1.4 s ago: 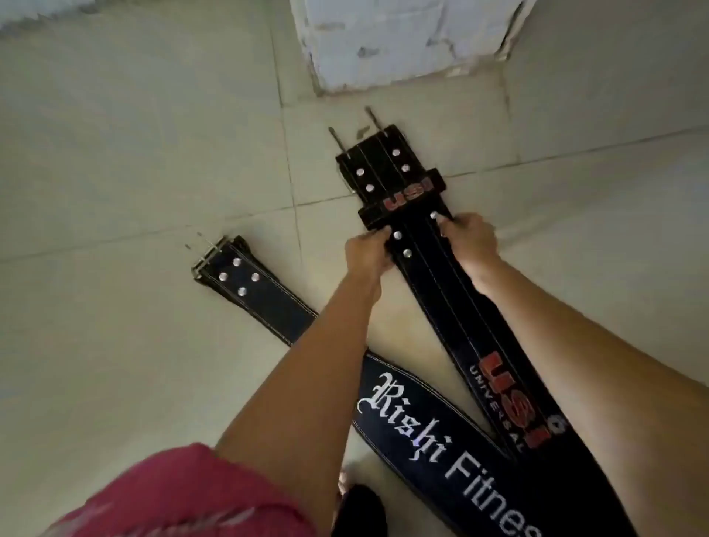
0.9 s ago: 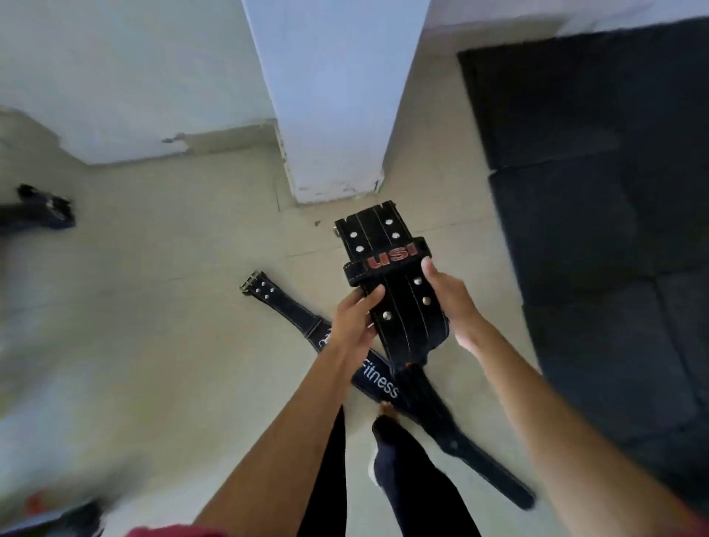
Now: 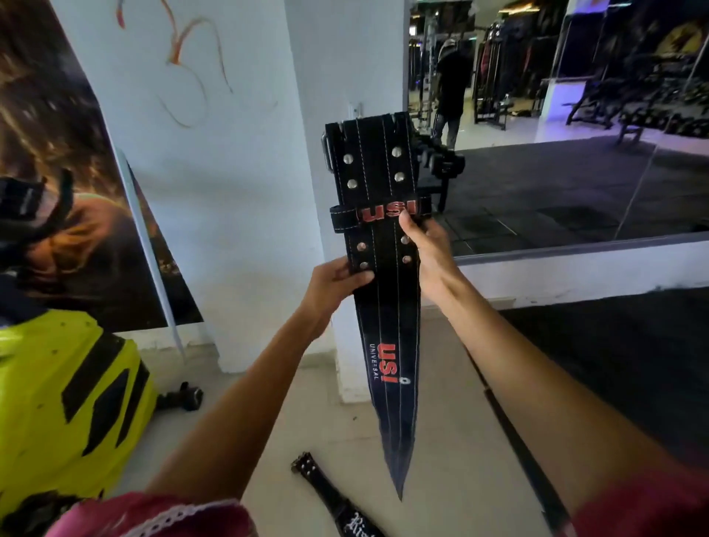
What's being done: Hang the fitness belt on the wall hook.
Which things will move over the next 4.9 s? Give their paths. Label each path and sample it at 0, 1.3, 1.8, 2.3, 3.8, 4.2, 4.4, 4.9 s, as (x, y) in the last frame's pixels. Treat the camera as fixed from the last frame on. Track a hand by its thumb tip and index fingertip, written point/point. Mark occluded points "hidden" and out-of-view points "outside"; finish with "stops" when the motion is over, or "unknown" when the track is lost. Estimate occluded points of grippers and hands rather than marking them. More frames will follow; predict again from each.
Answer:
black USI belt with red logo: (388, 357) (416, 313) (407, 355) (407, 370) (410, 377) (425, 385) (435, 385) (447, 370)
left hand: (367, 276)/(373, 267) (390, 167)/(394, 164) (399, 222)/(400, 218) (395, 351)/(398, 348) (412, 201)/(409, 192) (381, 241)/(396, 224) (398, 185)/(407, 185) (434, 206)/(438, 201)
right hand: (392, 213)/(391, 216) (407, 240)/(406, 231) (417, 164)/(418, 165) (423, 155)/(427, 157) (440, 162)/(435, 169) (430, 212)/(432, 206) (434, 203)/(426, 199) (475, 142)/(457, 158)

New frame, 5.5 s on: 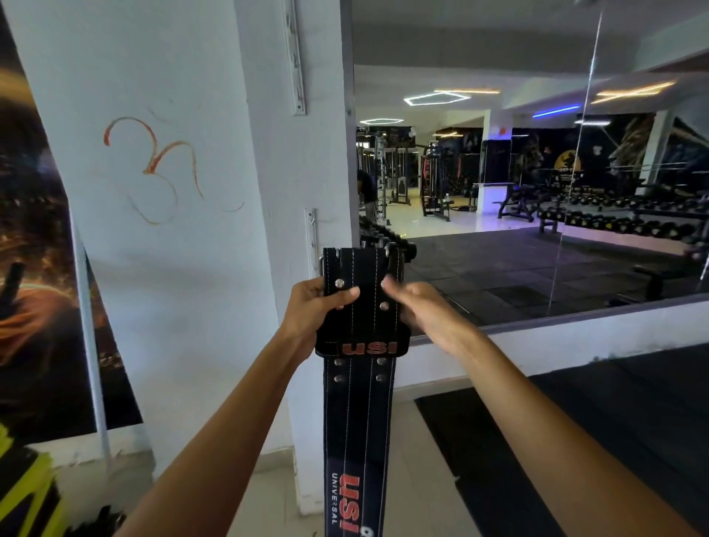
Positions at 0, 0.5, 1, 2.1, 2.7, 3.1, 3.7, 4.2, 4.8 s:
black USI belt with red logo: (356, 476) (366, 471) (387, 466) (356, 421) (316, 220) (308, 185) (306, 169) (315, 172) (318, 229)
left hand: (357, 294)/(356, 287) (334, 272)/(346, 265) (341, 255)/(351, 278) (313, 232)/(333, 259) (272, 78)/(286, 99) (269, 57)/(277, 75) (284, 85)/(290, 83) (288, 71)/(287, 78) (299, 169)/(298, 159)
right hand: (371, 280)/(376, 302) (381, 240)/(361, 251) (393, 237)/(368, 251) (366, 234)/(349, 250) (323, 74)/(320, 102) (316, 54)/(314, 72) (308, 78)/(303, 77) (304, 59)/(312, 78) (325, 185)/(322, 182)

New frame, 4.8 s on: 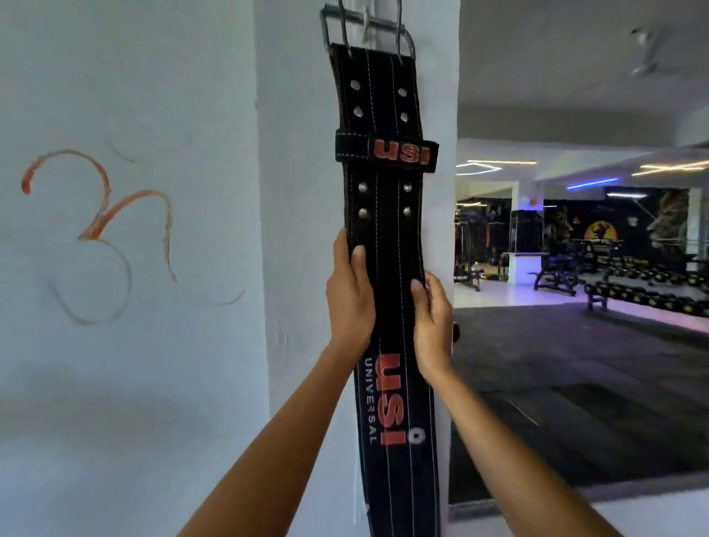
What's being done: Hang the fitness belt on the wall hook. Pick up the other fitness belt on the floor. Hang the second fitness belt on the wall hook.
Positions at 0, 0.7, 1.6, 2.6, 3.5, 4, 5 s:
black USI belt with red logo: (390, 382) outside hidden hidden hidden hidden hidden
left hand: (360, 247)/(359, 225) (358, 392)/(365, 404) outside outside outside outside unknown
right hand: (413, 283)/(403, 274) (421, 396)/(421, 391) outside outside outside outside unknown

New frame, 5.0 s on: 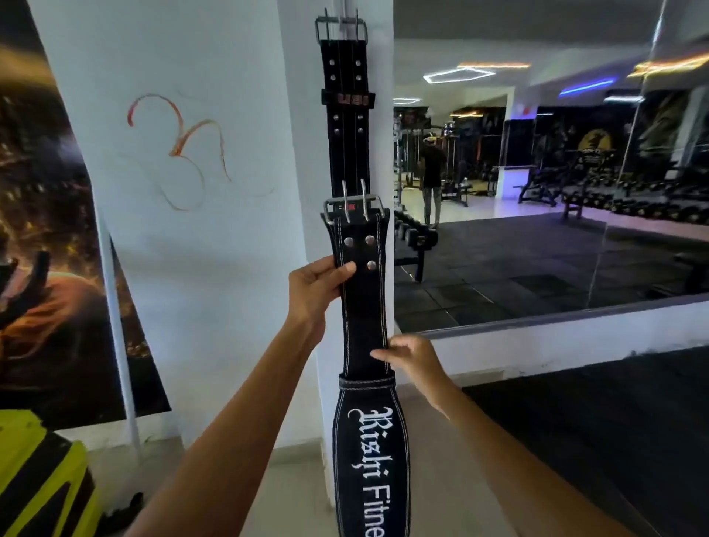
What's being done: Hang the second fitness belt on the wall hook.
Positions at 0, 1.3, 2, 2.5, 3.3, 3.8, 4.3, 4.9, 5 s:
black Rishi Fitness belt: (371, 465) (439, 384) (423, 381) (424, 356) (433, 394) (425, 396) (402, 436) (441, 409) (442, 405)
left hand: (352, 268)/(357, 257) (404, 300)/(396, 304) (387, 335)/(387, 336) (386, 391)/(390, 379) (392, 253)/(395, 253) (400, 311)/(403, 309) (403, 365)/(407, 364) (387, 248)/(396, 257) (395, 248)/(402, 255)
right hand: (363, 343)/(379, 355) (409, 237)/(402, 224) (412, 275)/(406, 272) (414, 255)/(410, 244) (414, 320)/(409, 315) (418, 244)/(389, 273) (416, 250)/(409, 261) (404, 247)/(390, 250) (417, 223)/(399, 239)

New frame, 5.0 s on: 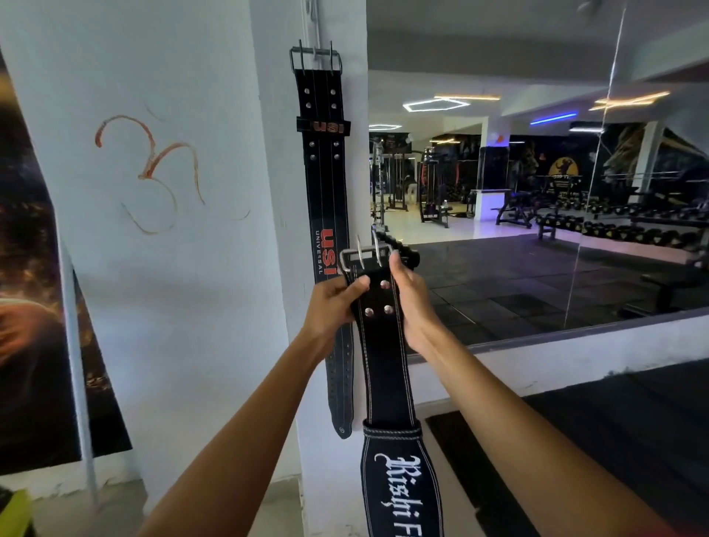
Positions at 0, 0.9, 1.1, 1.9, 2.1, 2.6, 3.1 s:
black Rishi Fitness belt: (400, 487) (367, 463) (357, 462) (329, 253) (329, 209) (325, 145) (320, 142)
left hand: (366, 281)/(373, 288) (339, 252)/(358, 272) (331, 252)/(351, 268) (288, 110)/(308, 143) (290, 52)/(302, 74) outside/(289, 7) (305, 9)/(303, 29)
right hand: (388, 255)/(370, 271) (368, 245)/(364, 271) (355, 271)/(359, 268) (334, 110)/(330, 148) (331, 52)/(328, 80) outside/(331, 19) (322, 16)/(314, 31)

